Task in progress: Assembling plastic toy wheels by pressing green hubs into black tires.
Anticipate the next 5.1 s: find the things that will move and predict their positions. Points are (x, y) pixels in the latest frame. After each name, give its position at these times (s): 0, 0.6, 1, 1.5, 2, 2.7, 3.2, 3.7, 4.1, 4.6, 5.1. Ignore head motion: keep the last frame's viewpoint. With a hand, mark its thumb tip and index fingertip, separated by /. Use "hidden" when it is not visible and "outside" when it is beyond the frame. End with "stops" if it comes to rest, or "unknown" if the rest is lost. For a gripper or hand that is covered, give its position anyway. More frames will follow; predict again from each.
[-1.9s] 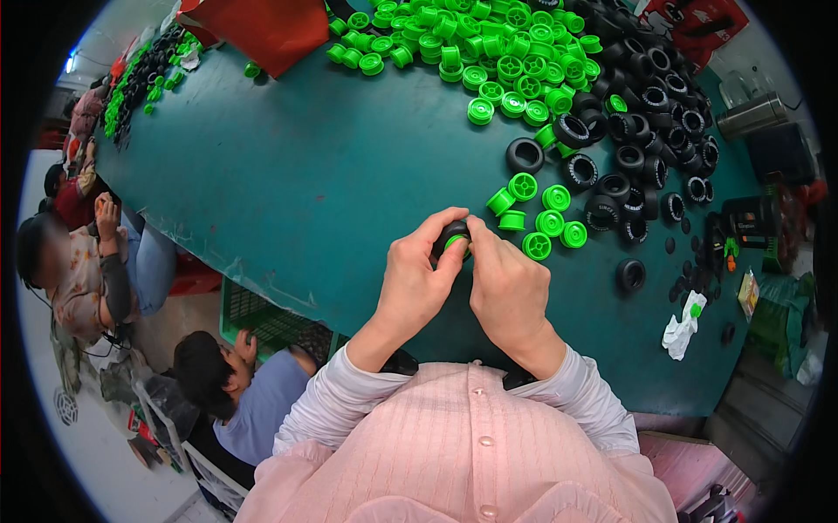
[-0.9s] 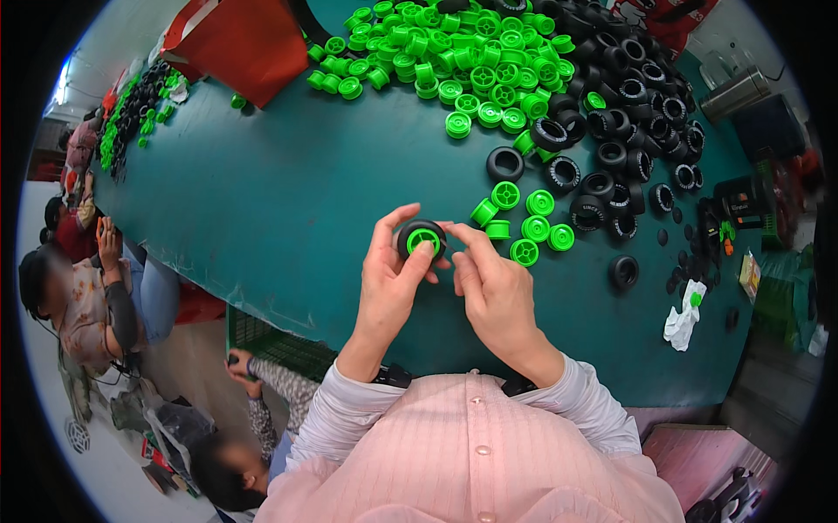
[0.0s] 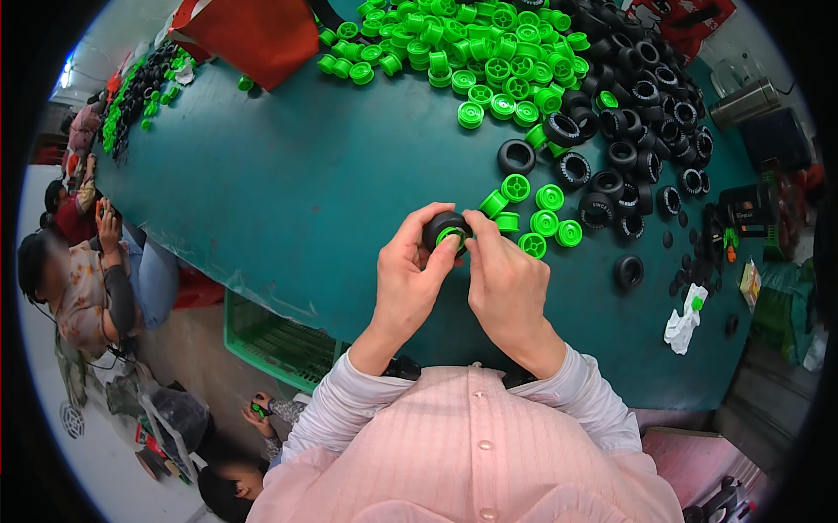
black toy wheel with green hub: (446, 234) (455, 239) (458, 238) (456, 243) (459, 240) (473, 257) (476, 250) (482, 256) (479, 247) stops
small screwdriver with yellow handle: hidden hidden hidden hidden (471, 240) (518, 270) (520, 267) (525, 261) (530, 262) stops
left hand: (453, 239)/(452, 209) (464, 244)/(461, 209) (464, 242)/(460, 207) (463, 252)/(464, 216) (469, 246)/(469, 217) (456, 244)/(469, 237) (463, 244)/(472, 233) (468, 252)/(474, 239) (463, 248)/(469, 230) (471, 258)/(476, 259) (463, 255)/(466, 235)
right hand: (475, 241)/(470, 212) (479, 249)/(479, 222) (482, 254)/(483, 224) (479, 258)/(480, 223) (479, 257)/(482, 220) (490, 248)/(485, 249) (488, 255)/(488, 238) (495, 256)/(495, 237) (499, 251)/(495, 244) (497, 253)/(494, 251) (492, 260)/(492, 244)

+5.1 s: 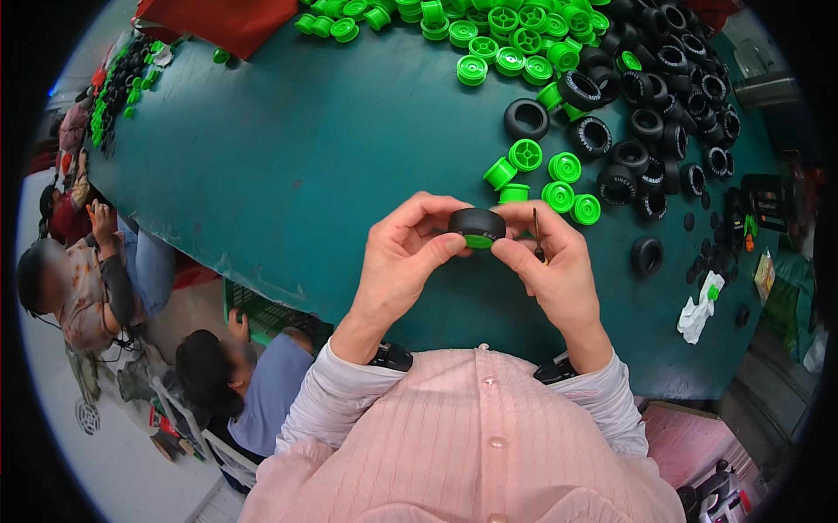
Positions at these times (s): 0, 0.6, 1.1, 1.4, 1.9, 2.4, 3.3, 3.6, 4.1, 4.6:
black toy wheel with green hub: (477, 229) (479, 269) (485, 287) (487, 290) (483, 266) (482, 249) (486, 243) (457, 230) (402, 197) (402, 197)
black rubber tire with white lettering: (618, 184) (618, 184) (618, 184) (618, 184) (618, 184) (618, 184) (618, 184) (618, 184) (618, 184) (502, 275)
small screwdriver with yellow handle: (540, 247) (536, 265) (530, 279) (533, 285) (536, 268) (534, 252) (540, 252) (552, 248) hidden hidden
left hand: (462, 234)/(466, 209) (468, 251)/(478, 230) (477, 268)/(480, 253) (473, 268)/(481, 253) (480, 255)/(485, 239) (474, 239)/(478, 222) (466, 225)/(477, 217) (440, 220)/(445, 214) (394, 231)/(359, 180) (375, 216)/(356, 179)
right hand: (496, 241)/(496, 219) (495, 261)/(495, 244) (496, 276)/(501, 266) (497, 278)/(499, 270) (501, 262)/(504, 250) (494, 253)/(497, 228) (502, 246)/(500, 218) (515, 239)/(522, 220) (603, 207)/(632, 196) (513, 265)/(524, 246)

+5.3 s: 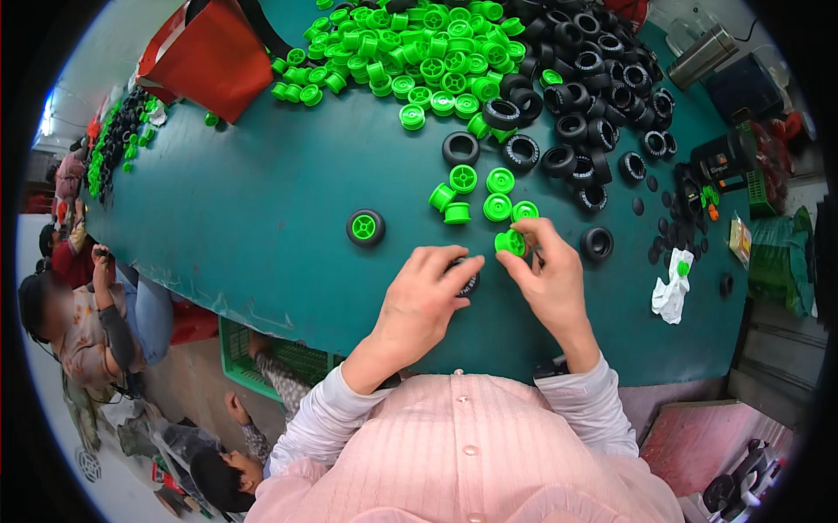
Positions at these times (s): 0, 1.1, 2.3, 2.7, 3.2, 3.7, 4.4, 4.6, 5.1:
black rubber tire with white lettering: (462, 276) (430, 268) (435, 255) (427, 252) (432, 247) (438, 247) (432, 252) (431, 251) (439, 253)
green plastic wheel hub: (511, 243) (436, 274) (439, 256) (425, 255) (435, 249) (433, 252) (431, 256) (429, 257) (438, 263)
small screwdriver with yellow handle: (536, 259) hidden (486, 250) (481, 252) (480, 247) (479, 249) (478, 252) (478, 258) (484, 258)
left hand: (465, 305)/(480, 256) (445, 280)/(448, 247) (418, 246)/(432, 226) (429, 256)/(426, 232) (432, 247)/(430, 226) (442, 256)/(436, 241) (423, 238)/(438, 239) (421, 237)/(436, 238) (437, 244)/(435, 241)
right hand: (504, 251)/(517, 223) (439, 288)/(444, 250) (451, 247)/(451, 225) (441, 253)/(447, 237) (445, 242)/(449, 230) (438, 247)/(450, 236) (436, 250)/(449, 241) (437, 253)/(451, 242) (442, 260)/(451, 242)

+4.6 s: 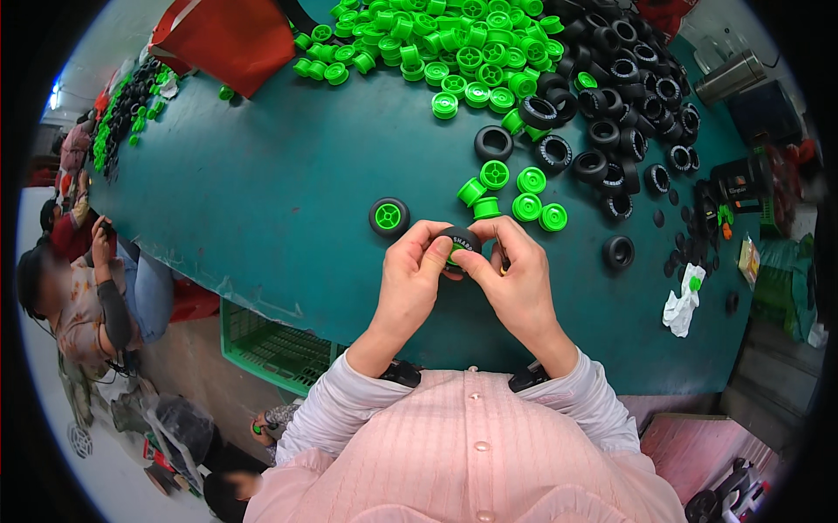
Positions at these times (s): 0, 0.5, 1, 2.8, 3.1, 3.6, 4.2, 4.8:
small screwdriver with yellow handle: (503, 259) (509, 260) (513, 255) (507, 248) (522, 253) (510, 269) (520, 249) (527, 250)
left hand: (446, 233)/(460, 235) (461, 241)/(458, 238) (463, 244)/(463, 227) (455, 248)/(453, 227) (459, 243)/(458, 225) (452, 235)/(452, 217) (465, 245)/(470, 227) (468, 244)/(468, 226)
right hand: (462, 250)/(476, 240) (466, 258)/(476, 240) (469, 246)/(477, 230) (468, 237)/(473, 234) (473, 240)/(481, 232) (468, 251)/(483, 239) (473, 244)/(484, 233) (483, 241)/(489, 235)

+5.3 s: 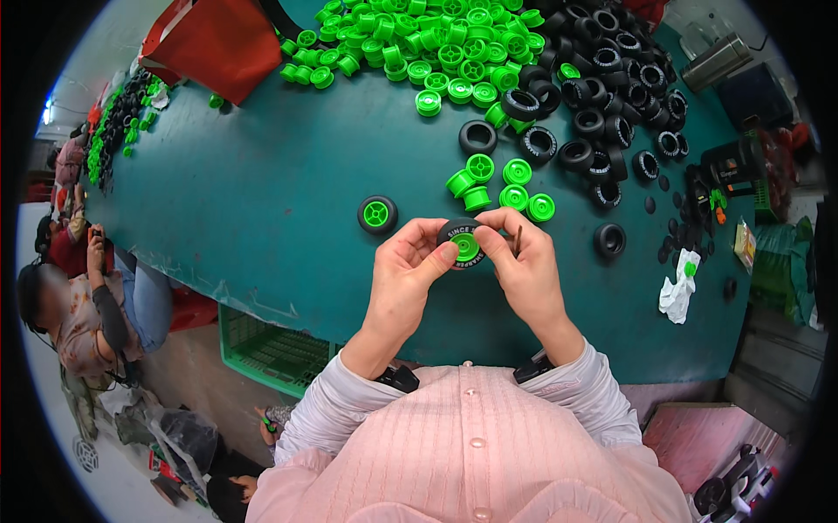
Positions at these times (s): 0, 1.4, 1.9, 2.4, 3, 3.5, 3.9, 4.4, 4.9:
black rubber tire with white lettering: (462, 245) (462, 253) (462, 246) (460, 241) (435, 235) (432, 230) (434, 228) (444, 222) (442, 225)
green plastic wheel hub: (463, 247) (463, 254) (464, 252) (457, 228) (436, 240) (437, 236) (440, 237) (448, 227) (446, 229)
small screwdriver with yellow handle: (517, 246) (513, 253) (512, 261) (492, 250) (465, 237) (462, 237) (462, 236) (470, 224) (464, 226)
left hand: (456, 244)/(456, 227) (451, 244)/(460, 236) (452, 241)/(454, 223) (444, 238)/(463, 229) (437, 236)/(436, 203) (443, 234)/(434, 198) (450, 238)/(446, 201) (457, 229)/(446, 189) (454, 228)/(445, 193)
right hand: (475, 236)/(479, 231) (471, 246)/(475, 245) (474, 254)/(482, 239) (472, 253)/(478, 228) (464, 247)/(472, 247) (465, 245)/(476, 250) (465, 244)/(472, 248) (473, 229)/(472, 208) (469, 241)/(467, 204)

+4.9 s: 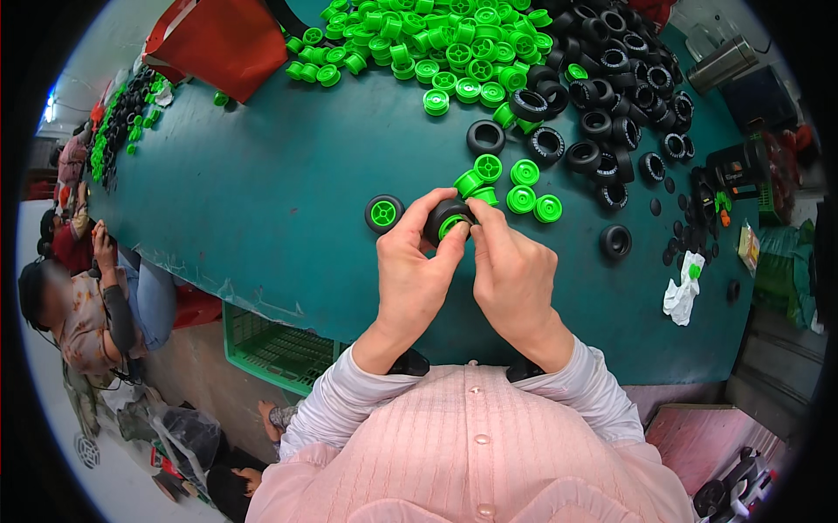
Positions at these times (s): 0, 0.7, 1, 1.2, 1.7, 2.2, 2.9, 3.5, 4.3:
black rubber tire with white lettering: (449, 224) (459, 222) (458, 220) (436, 209) (453, 218) (458, 220) (465, 221) (470, 218) (471, 229)
green plastic wheel hub: (453, 228) (463, 227) (462, 226) (439, 212) (457, 222) (463, 224) (469, 226) (474, 222) (472, 234)
small screwdriver with yellow handle: (471, 225) (483, 224) (482, 223) (481, 222) (480, 221) (484, 221) (489, 223) (492, 221) (523, 244)
left hand: (462, 227)/(453, 192) (469, 227)/(463, 192) (465, 225)/(457, 192) (447, 206)/(438, 178) (466, 222)/(453, 185) (471, 231)/(462, 191) (479, 228)/(472, 191) (478, 223)/(469, 186) (471, 225)/(475, 197)
right hand: (476, 240)/(475, 203) (488, 228)/(485, 199) (486, 239)/(486, 202) (492, 240)/(488, 206) (483, 230)/(480, 198) (489, 235)/(485, 200) (492, 234)/(489, 201) (494, 232)/(491, 202) (486, 229)/(495, 211)

